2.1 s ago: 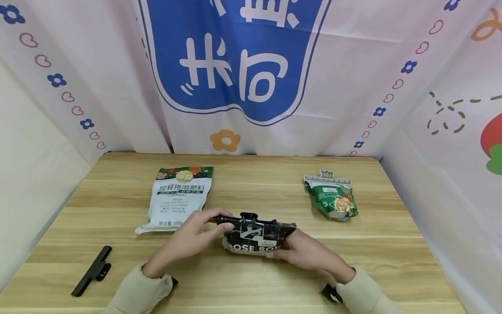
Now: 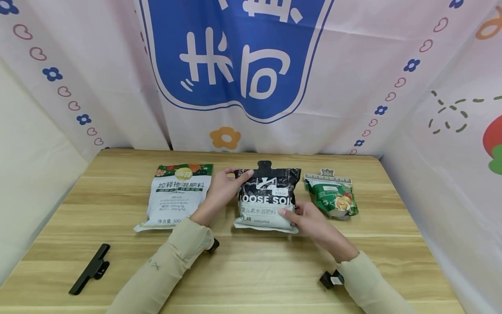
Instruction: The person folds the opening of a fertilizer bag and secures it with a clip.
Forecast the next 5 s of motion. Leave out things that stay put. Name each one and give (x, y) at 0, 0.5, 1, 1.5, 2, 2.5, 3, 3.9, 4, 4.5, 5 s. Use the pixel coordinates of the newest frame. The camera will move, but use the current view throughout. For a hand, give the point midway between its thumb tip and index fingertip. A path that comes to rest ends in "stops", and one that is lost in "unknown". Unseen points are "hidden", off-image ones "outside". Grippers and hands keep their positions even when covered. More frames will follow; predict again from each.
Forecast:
left hand: (239, 170) (239, 171) (240, 175) (241, 176) (244, 178) (245, 180) (244, 180) (229, 168) (225, 166) (191, 155) (164, 166)
right hand: (276, 213) (275, 202) (274, 200) (278, 203) (278, 202) (278, 198) (278, 199) (278, 188) (274, 188) (248, 196) (230, 201)

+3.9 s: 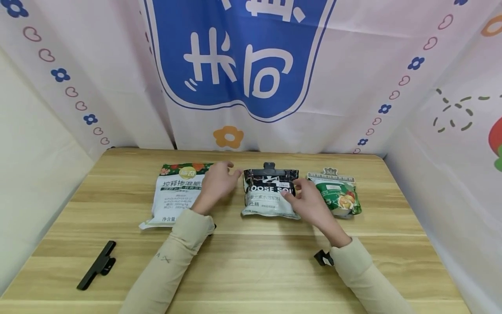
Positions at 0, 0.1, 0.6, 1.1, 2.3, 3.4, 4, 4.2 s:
left hand: (232, 167) (228, 165) (195, 154) (169, 164) (152, 180) (161, 191) (164, 190) (166, 188)
right hand: (281, 186) (277, 187) (251, 194) (233, 199) (196, 212) (192, 215) (193, 218) (194, 219)

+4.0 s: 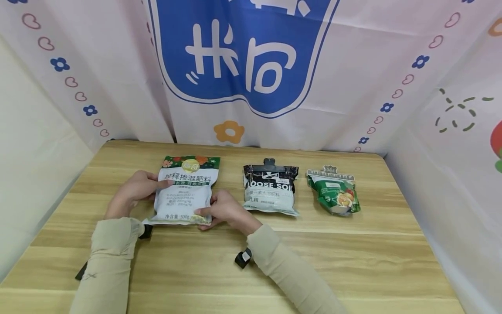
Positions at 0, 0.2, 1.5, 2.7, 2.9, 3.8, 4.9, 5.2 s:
white and green fertilizer bag: (185, 191) (188, 191) (223, 200) (259, 222) (260, 226) (257, 227) stops
left hand: (163, 184) (165, 182) (197, 192) (231, 219) (232, 224) (230, 226) (236, 228) (233, 230)
right hand: (192, 213) (193, 214) (236, 225) (268, 237) (268, 237) (271, 218) (271, 224) (271, 226)

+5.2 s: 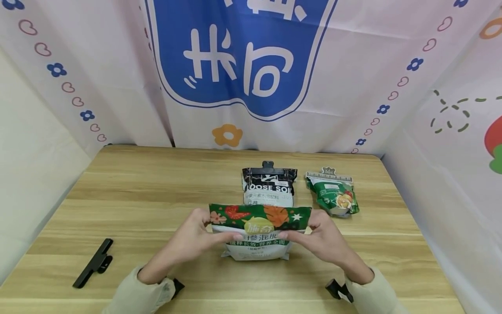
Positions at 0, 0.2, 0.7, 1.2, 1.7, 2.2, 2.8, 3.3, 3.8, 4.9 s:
white and green fertilizer bag: (259, 234) (258, 233) (257, 231) (257, 230) (257, 230) (256, 231) (255, 230) (255, 232) (255, 233) (255, 243)
left hand: (233, 233) (234, 232) (234, 229) (234, 225) (234, 223) (232, 225) (230, 224) (226, 227) (226, 215) (228, 236)
right hand: (272, 228) (273, 230) (269, 229) (271, 227) (271, 227) (272, 229) (278, 227) (280, 215) (273, 224) (273, 236)

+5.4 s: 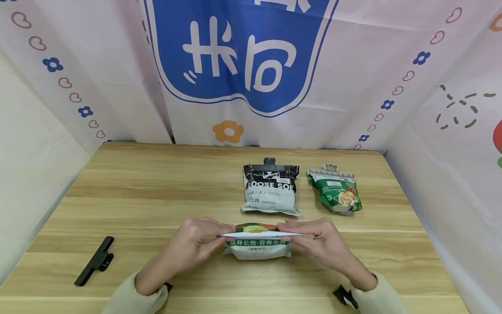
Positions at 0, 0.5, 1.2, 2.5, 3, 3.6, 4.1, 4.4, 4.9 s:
long black bag clip: (96, 261) (96, 261) (96, 261) (96, 261) (96, 261) (99, 257) (104, 251) (108, 244) (131, 219)
left hand: (224, 234) (223, 235) (218, 233) (134, 222) (117, 238) (104, 249) (107, 244) (108, 230) (127, 219)

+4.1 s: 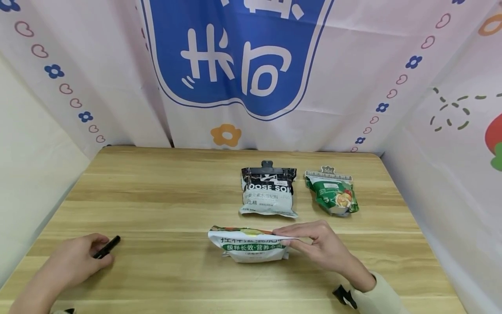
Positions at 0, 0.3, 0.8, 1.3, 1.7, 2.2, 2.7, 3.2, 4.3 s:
long black bag clip: (103, 251) (106, 244) (128, 219) (154, 212) (178, 207) (208, 210) (231, 220) (244, 228) (258, 234)
left hand: (106, 247) (107, 233) (126, 222) (153, 212) (173, 207) (202, 213) (227, 222) (241, 235) (256, 241)

